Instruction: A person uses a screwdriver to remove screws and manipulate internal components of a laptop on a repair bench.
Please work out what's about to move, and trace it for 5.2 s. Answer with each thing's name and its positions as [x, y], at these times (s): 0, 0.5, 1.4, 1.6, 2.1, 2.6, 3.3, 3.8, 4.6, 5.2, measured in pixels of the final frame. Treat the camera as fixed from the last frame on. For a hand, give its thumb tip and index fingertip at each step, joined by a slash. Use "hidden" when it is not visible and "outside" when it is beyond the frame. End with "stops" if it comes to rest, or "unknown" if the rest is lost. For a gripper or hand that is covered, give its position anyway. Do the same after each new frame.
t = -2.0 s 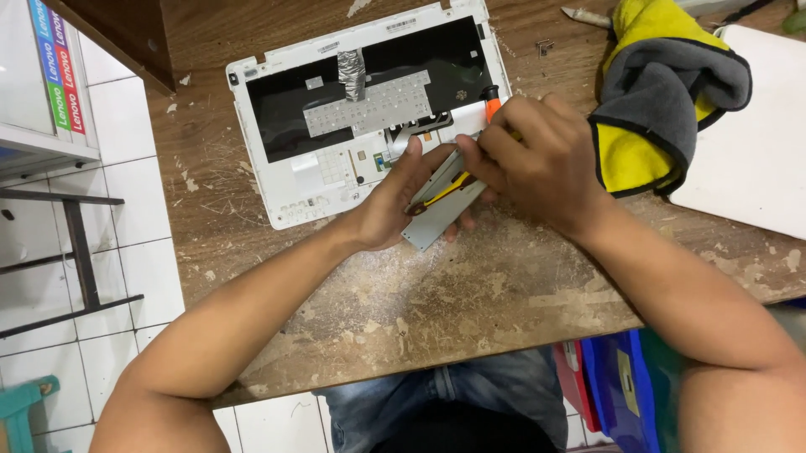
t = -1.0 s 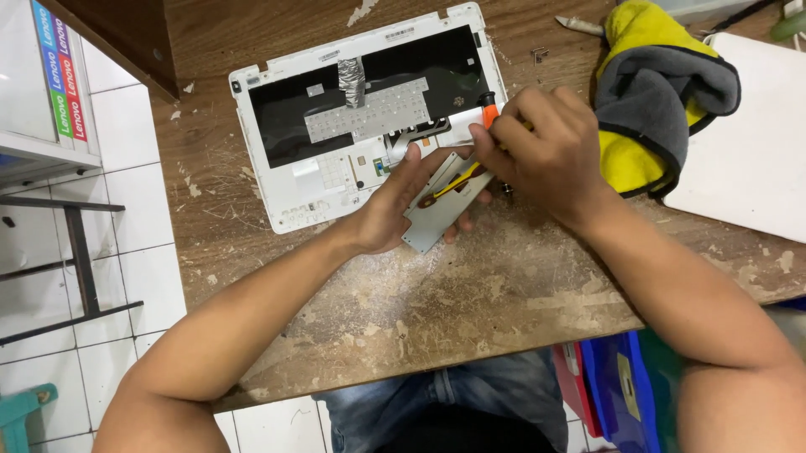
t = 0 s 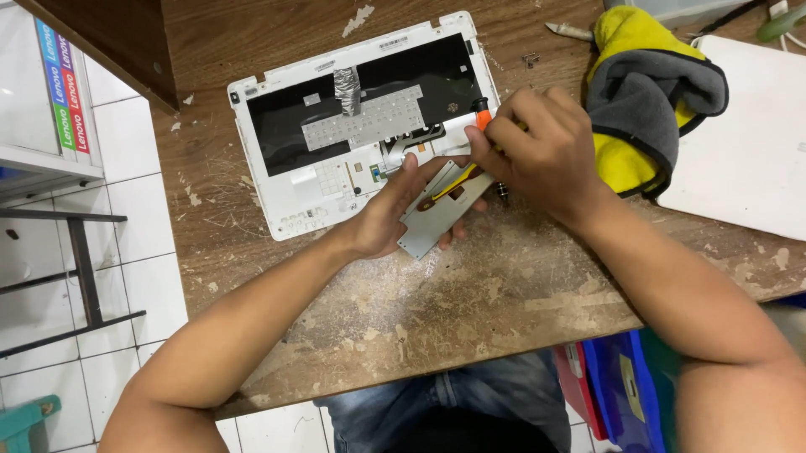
yellow toothbrush: [470, 171] [489, 149] [500, 135] [500, 139] [508, 130] [455, 181] [479, 157] [503, 127] [501, 129] [449, 189]
right hand: [467, 125]/[503, 139] [490, 97]/[529, 119] [508, 81]/[542, 100] [508, 85]/[544, 106] [518, 75]/[548, 91] [458, 133]/[487, 155] [483, 103]/[517, 121] [514, 72]/[542, 87] [513, 76]/[541, 93] [452, 144]/[480, 161]

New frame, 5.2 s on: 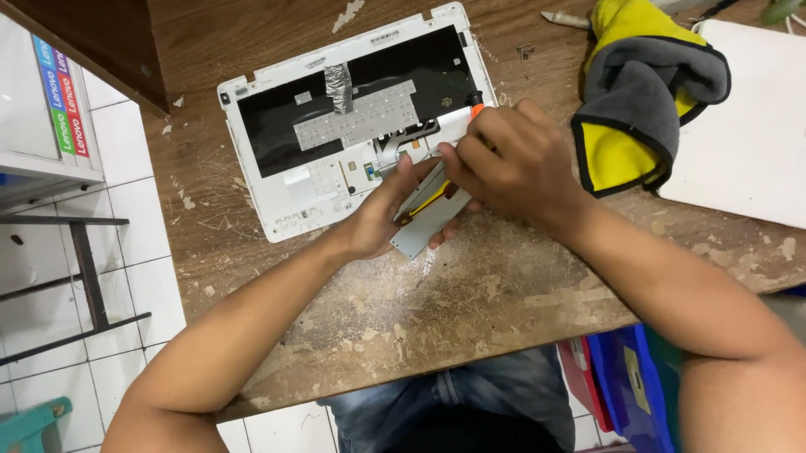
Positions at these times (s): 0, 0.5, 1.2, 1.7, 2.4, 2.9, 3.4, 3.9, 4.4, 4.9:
yellow toothbrush: [445, 187] [437, 195] [515, 108] [470, 157] [476, 149] [439, 200] [458, 209] [446, 222] [503, 143] [512, 210]
left hand: [396, 156]/[471, 163] [413, 152]/[482, 163] [407, 169]/[478, 189] [408, 156]/[475, 185] [405, 151]/[473, 170] [395, 160]/[458, 175] [392, 156]/[463, 189] [394, 151]/[462, 180] [444, 177]/[470, 165] [455, 190]/[469, 172]
right hand: [445, 141]/[475, 157] [435, 150]/[466, 169] [527, 49]/[563, 70] [472, 106]/[501, 123] [488, 92]/[517, 110] [442, 156]/[470, 178] [449, 168]/[490, 177] [431, 194]/[474, 189] [491, 134]/[539, 134] [503, 211]/[553, 171]

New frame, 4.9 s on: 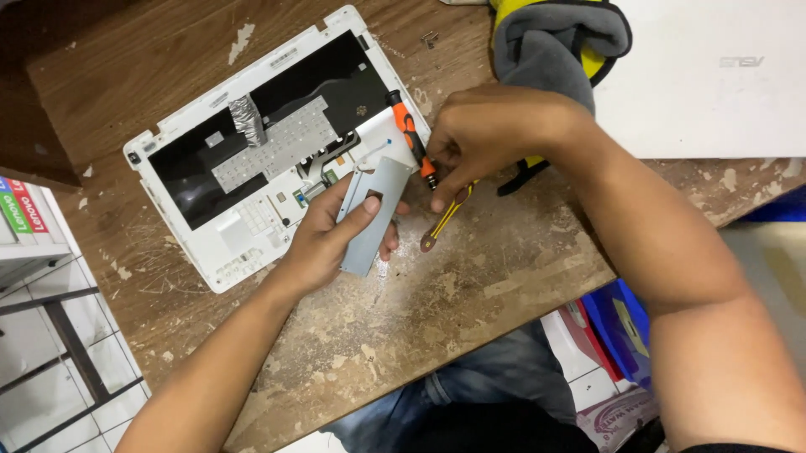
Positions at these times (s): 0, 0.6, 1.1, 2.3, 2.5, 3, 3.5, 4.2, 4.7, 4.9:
silver metal bracket plate: [371, 216] [373, 215] [373, 217] [371, 213] [366, 210] [358, 214] [361, 217] [356, 220] stops
yellow toothbrush: [456, 204] [477, 213] stops
small black brush: hidden hidden hidden [427, 69] [387, 125] [347, 201] [344, 203] [352, 189] [357, 180] hidden
left hand: [377, 205]/[393, 181] [376, 205]/[396, 179] [377, 205]/[398, 179] [351, 182]/[394, 174] [326, 171]/[393, 165] [301, 171]/[376, 153] [311, 174]/[381, 158] [305, 174]/[381, 155] [300, 171]/[380, 155] [292, 174]/[376, 157]
right hand: [440, 211]/[477, 161] [452, 84]/[489, 67] [517, 31]/[522, 20] [418, 79]/[419, 75] [383, 134]/[396, 122] [349, 194]/[364, 191] [347, 211]/[361, 207] [351, 188]/[346, 184] [351, 175]/[352, 172] [351, 176]/[349, 177]

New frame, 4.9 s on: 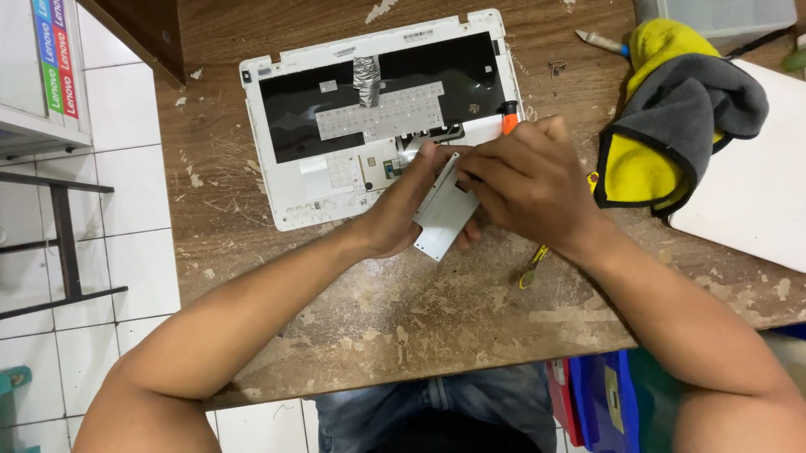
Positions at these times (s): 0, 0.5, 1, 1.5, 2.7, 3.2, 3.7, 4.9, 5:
silver metal bracket plate: [450, 205] [449, 204] [447, 197] [457, 193] [450, 187] [445, 181] [454, 189] [459, 199] [460, 201]
small black brush: hidden hidden hidden [533, 131] hidden hidden [503, 140] [523, 128] [525, 127]
left hand: [420, 144]/[483, 156] [415, 145]/[480, 151] [415, 140]/[473, 140] [469, 185]/[478, 148] [438, 166]/[457, 137] [435, 158]/[460, 129] [448, 163]/[470, 142] [458, 171]/[483, 158] [461, 175]/[487, 151]
right hand: [466, 165]/[464, 166] [459, 175]/[457, 171] [427, 228]/[420, 227] [506, 131]/[514, 132] [463, 194]/[461, 193] [444, 249]/[441, 246] [505, 129]/[509, 137] [486, 140]/[493, 139] [504, 119]/[512, 122]

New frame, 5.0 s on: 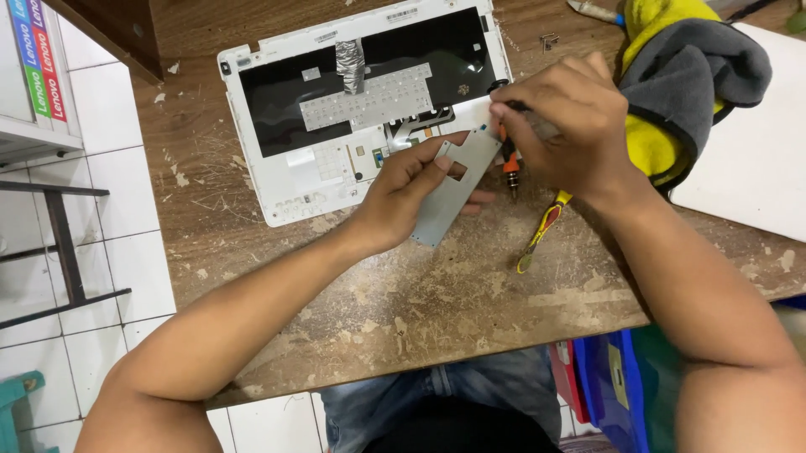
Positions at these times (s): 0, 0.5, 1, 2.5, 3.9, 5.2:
silver metal bracket plate: [451, 187] [449, 186] [449, 185] [451, 188] [441, 158] [446, 162]
small black brush: [514, 106] [504, 109] [509, 109] [507, 121] hidden hidden
left hand: [450, 160]/[476, 134] [445, 156]/[469, 135] [446, 156]/[467, 138] [452, 170]/[471, 136] [425, 162]/[437, 102] [428, 159]/[446, 107]
right hand: [492, 98]/[500, 101] [486, 127]/[489, 111] [498, 117]/[494, 99] [494, 127]/[489, 124] [450, 229]/[453, 234] [452, 214]/[449, 217]

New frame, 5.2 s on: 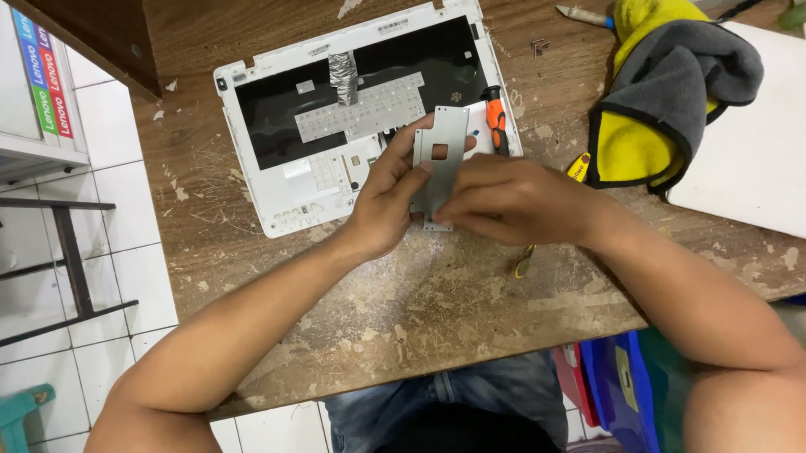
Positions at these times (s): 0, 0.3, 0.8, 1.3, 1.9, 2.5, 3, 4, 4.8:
silver metal bracket plate: [440, 169] [442, 171] [441, 170] [450, 185] [441, 183] [438, 175] [441, 179] [444, 193] [440, 189]
small black brush: hidden [460, 135] [423, 217] [461, 134] [437, 166] [420, 217] [427, 202] [442, 173] [418, 229]
left hand: [421, 166]/[438, 114] [423, 165]/[447, 116] [383, 143]/[447, 118] [397, 149]/[467, 125] [380, 140]/[437, 115] [383, 139]/[449, 111] [385, 139]/[449, 117] [395, 142]/[449, 126] [413, 150]/[452, 126]
right hand: [446, 221]/[442, 224] [453, 165]/[458, 152] [441, 236]/[430, 232] [473, 132]/[466, 130] [437, 182]/[435, 177] [426, 234]/[426, 234] [437, 210]/[430, 203] [439, 181]/[439, 178] [427, 233]/[430, 237]

